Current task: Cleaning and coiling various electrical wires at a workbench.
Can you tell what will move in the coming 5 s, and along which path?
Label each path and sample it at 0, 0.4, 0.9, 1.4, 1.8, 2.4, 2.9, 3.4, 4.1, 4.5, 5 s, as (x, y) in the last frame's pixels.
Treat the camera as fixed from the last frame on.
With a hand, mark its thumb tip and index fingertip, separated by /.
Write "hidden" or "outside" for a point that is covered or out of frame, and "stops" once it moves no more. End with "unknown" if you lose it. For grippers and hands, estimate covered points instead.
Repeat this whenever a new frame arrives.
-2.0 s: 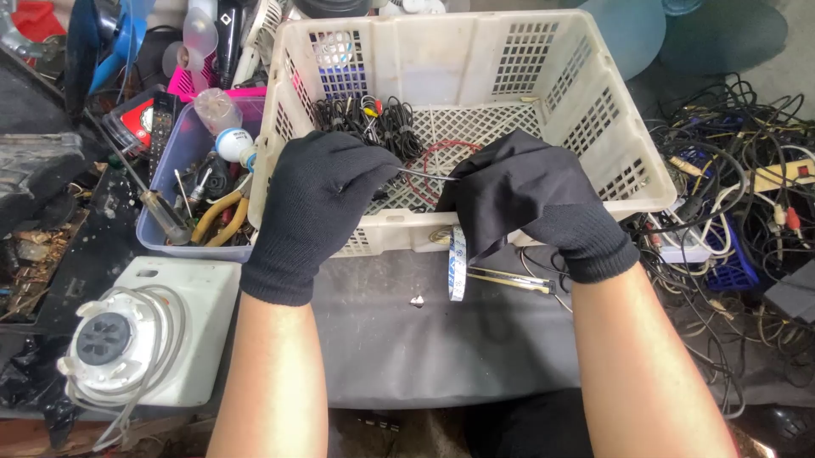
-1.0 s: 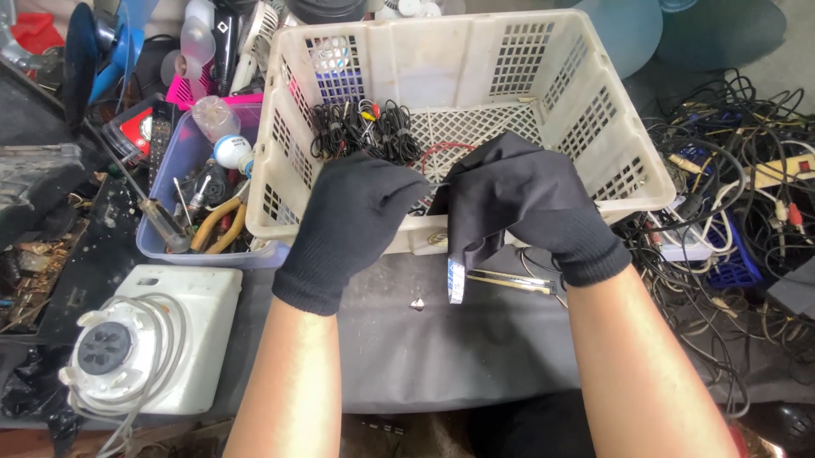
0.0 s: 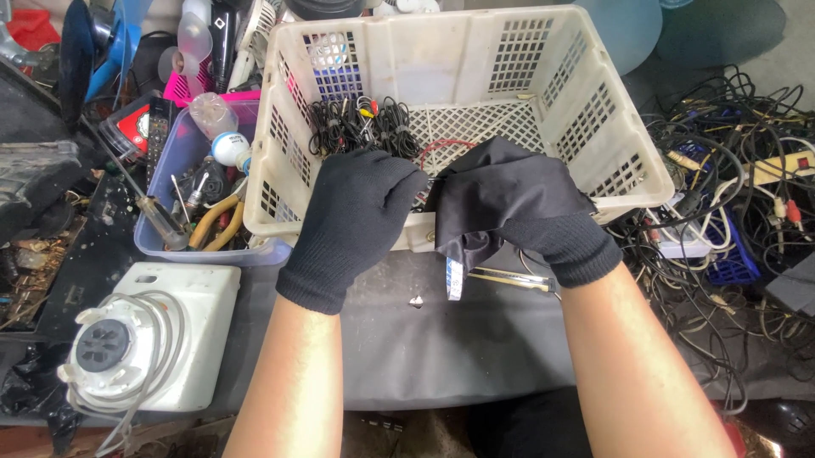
black cloth: (503, 191) (499, 186) (499, 185) (504, 135) (495, 133) (490, 137) (492, 145) (494, 143) (494, 133) (502, 132) (501, 133)
long thin black cable: (433, 181) (436, 184) (440, 181) (449, 72) (450, 62) (445, 144) (437, 155) (448, 148) (448, 133) (434, 122) (472, 118)
left hand: (428, 172)/(416, 186) (433, 179)/(433, 183) (437, 180)/(436, 175) (440, 166)/(437, 147) (452, 148)/(440, 147) (446, 151)/(423, 142) (441, 154)/(433, 162) (418, 161)/(389, 207) (380, 164)/(356, 204) (336, 151)/(330, 184) (461, 172)/(441, 194)
right hand: (484, 188)/(489, 158) (494, 182)/(498, 154) (498, 176)/(504, 148) (499, 152)/(506, 126) (476, 148)/(485, 123) (474, 146)/(487, 123) (474, 149)/(487, 129) (475, 145)/(490, 126) (482, 124)/(499, 109) (489, 120)/(507, 105) (482, 131)/(501, 119)

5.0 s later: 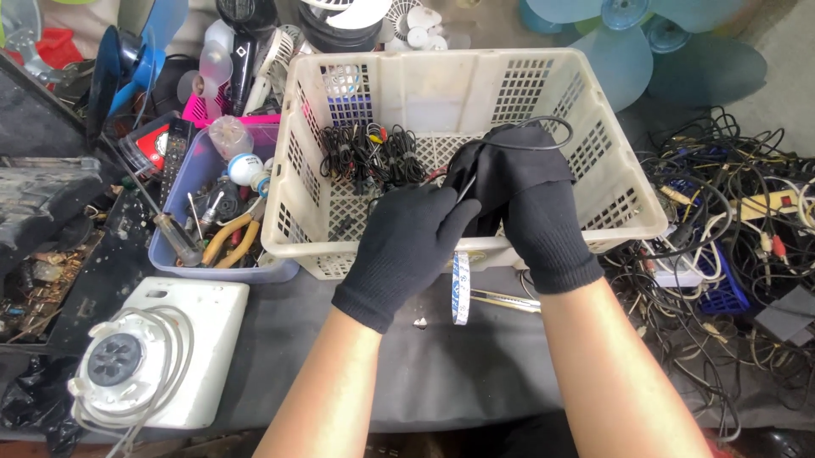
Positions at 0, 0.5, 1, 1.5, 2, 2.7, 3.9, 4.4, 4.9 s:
black cloth: (507, 165) (501, 171) (509, 175) (503, 173) (508, 168) (499, 176) (506, 178) (514, 178) (526, 171)
long thin black cable: (481, 153) (486, 170) (455, 170) (440, 171) (431, 190) (461, 207) (469, 177) (481, 185) (478, 171)
left hand: (474, 203)/(453, 223) (455, 205)/(431, 241) (389, 195)/(379, 228) (356, 222)/(351, 219) (356, 207)/(350, 198) (482, 220)/(461, 237) (474, 187)/(452, 215) (479, 203)/(452, 233) (431, 205)/(407, 205)
right hand: (489, 163)/(506, 153) (498, 159)/(515, 151) (500, 155)/(520, 150) (516, 166)/(532, 173) (516, 149)/(525, 161) (481, 169)/(481, 169) (487, 162)/(481, 145) (517, 155)/(504, 140) (544, 139)/(531, 135)

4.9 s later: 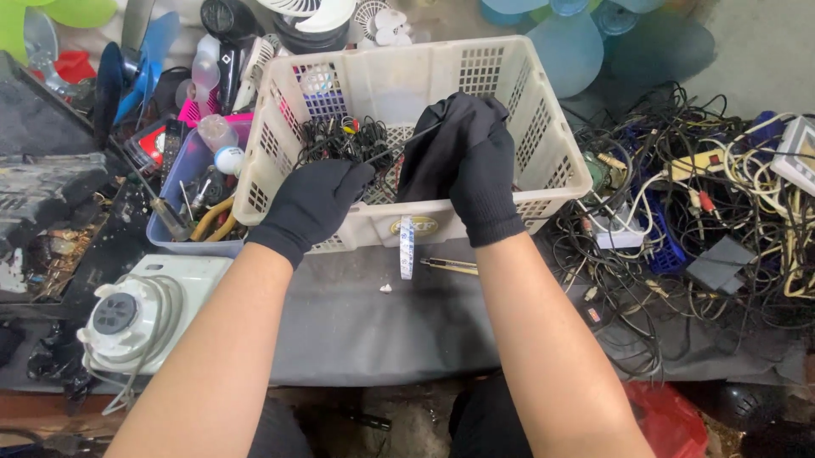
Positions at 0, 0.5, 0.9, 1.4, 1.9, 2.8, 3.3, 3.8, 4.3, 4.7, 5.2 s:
black cloth: (448, 137) (456, 134) (459, 134) (443, 134) (435, 127) (461, 133) (460, 132) (439, 142) (446, 138) (454, 137) (475, 132)
long thin black cable: (407, 140) (392, 144) (384, 140) (416, 135) (424, 122) (434, 138) (426, 151) (419, 142) (426, 135) (430, 134) (426, 120)
left hand: (366, 170)/(355, 175) (331, 180)/(323, 191) (319, 192)/(311, 178) (415, 145)/(406, 119) (415, 145)/(418, 132) (416, 136)/(408, 180) (405, 131)/(397, 147) (418, 139)/(413, 173) (426, 136)/(407, 167) (410, 133)/(401, 172) (376, 117)/(385, 149)
right hand: (454, 106)/(453, 106) (459, 105)/(455, 113) (458, 106)/(452, 118) (440, 105)/(440, 108) (436, 129)/(434, 122) (481, 96)/(468, 105) (459, 109)/(464, 119) (431, 112)/(430, 123) (456, 98)/(455, 110) (472, 103)/(481, 111) (483, 101)/(487, 104)

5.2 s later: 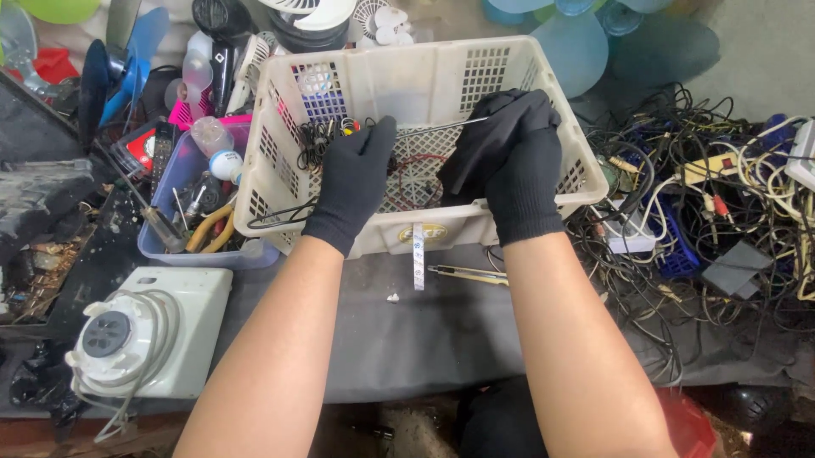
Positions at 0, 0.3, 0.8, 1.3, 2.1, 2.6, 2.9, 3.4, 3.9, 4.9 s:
black cloth: (490, 137) (499, 135) (511, 135) (508, 139) (491, 140) (448, 143) (456, 144) (474, 142) (502, 139) (487, 135)
long thin black cable: (439, 125) (424, 121) (419, 122) (425, 121) (465, 147) (421, 136) (430, 139) (450, 145) (455, 147) (447, 129)
left hand: (387, 123)/(396, 155) (341, 116)/(361, 131) (323, 118)/(334, 125) (373, 112)/(367, 91) (443, 160)/(443, 149) (422, 152)/(426, 144) (432, 158)/(428, 138) (446, 150)/(444, 150) (437, 155)/(433, 149) (438, 149)/(433, 119)
right hand: (501, 105)/(502, 109) (509, 107)/(508, 108) (527, 111)/(519, 108) (542, 115)/(528, 111) (546, 103)/(530, 115) (436, 142)/(443, 142) (454, 133)/(452, 149) (482, 140)/(486, 143) (503, 123)/(511, 122) (506, 115)/(504, 106)

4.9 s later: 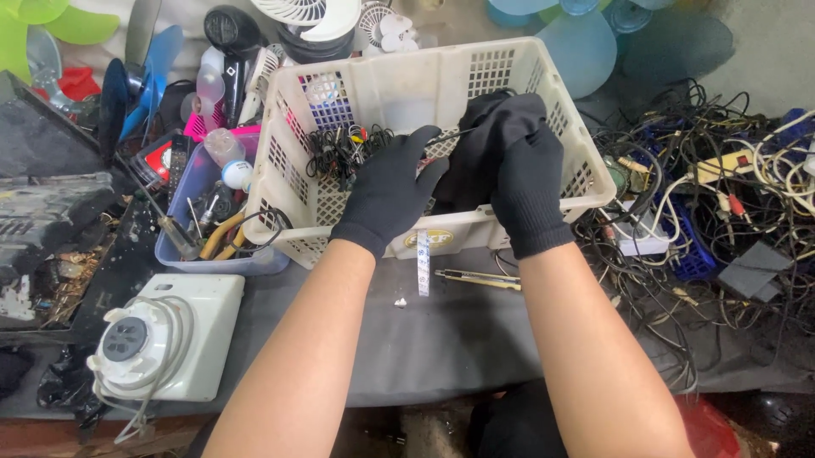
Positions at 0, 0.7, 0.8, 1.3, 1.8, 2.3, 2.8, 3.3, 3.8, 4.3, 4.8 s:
black cloth: (489, 140) (479, 151) (483, 148) (494, 147) (510, 144) (470, 149) (483, 151) (507, 145) (466, 153) (490, 148) (507, 145)
long thin black cable: (448, 135) (454, 152) (454, 151) (454, 149) (442, 160) (439, 161) (453, 152) (459, 148) (439, 155) (459, 153) (445, 160)
left hand: (440, 155)/(434, 125) (442, 149)/(426, 198) (443, 153)/(425, 200) (431, 148)/(416, 197) (416, 150)/(415, 174) (446, 164)/(438, 171) (442, 153)/(433, 185) (437, 150)/(431, 171) (447, 163)/(440, 171) (444, 155)/(420, 207) (417, 154)/(403, 196)
right hand: (508, 119)/(505, 110) (486, 124)/(478, 130) (488, 120)/(481, 127) (505, 120)/(497, 127) (527, 119)/(520, 125) (464, 134)/(463, 129) (503, 113)/(498, 110) (537, 120)/(537, 121) (464, 132)/(459, 127) (520, 112)/(512, 108) (539, 118)/(524, 128)

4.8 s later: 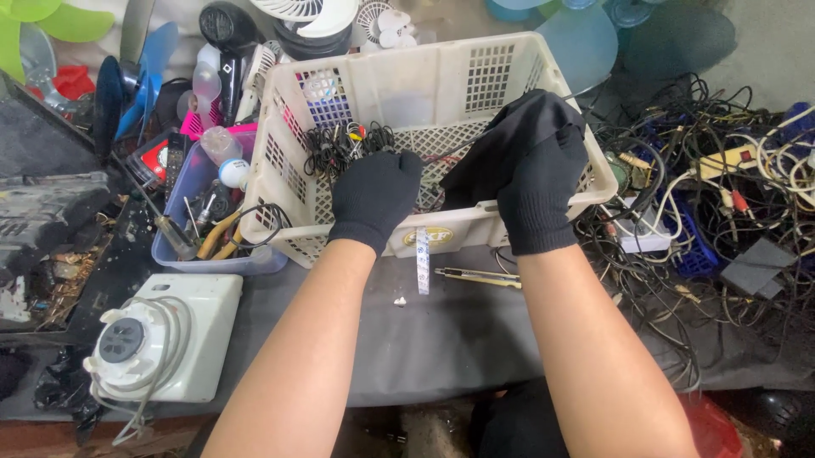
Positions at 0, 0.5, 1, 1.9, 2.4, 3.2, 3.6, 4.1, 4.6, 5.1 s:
black cloth: (509, 140) (461, 153) (484, 146) (522, 140) (485, 143) (485, 150) (490, 147) (466, 152) (463, 155) (458, 161)
long thin black cable: (446, 155) (439, 146) (456, 153) (451, 154) (435, 159) (460, 147) (446, 147) (435, 144) stops
left hand: (418, 148)/(403, 192) (443, 154)/(431, 179) (446, 155)/(434, 202) (418, 165)/(395, 188) (451, 163)/(425, 135) (441, 151)/(432, 183) (431, 148)/(396, 181) (436, 152)/(431, 152) (433, 152)/(433, 150) (430, 152)/(434, 145)
right hand: (542, 112)/(527, 122) (462, 127)/(460, 118) (504, 98)/(496, 114) (534, 108)/(529, 116) (502, 101)/(502, 99) (500, 105)/(494, 102) (522, 110)/(525, 91) (479, 113)/(480, 95) (477, 110)/(474, 93) (472, 123)/(469, 119)

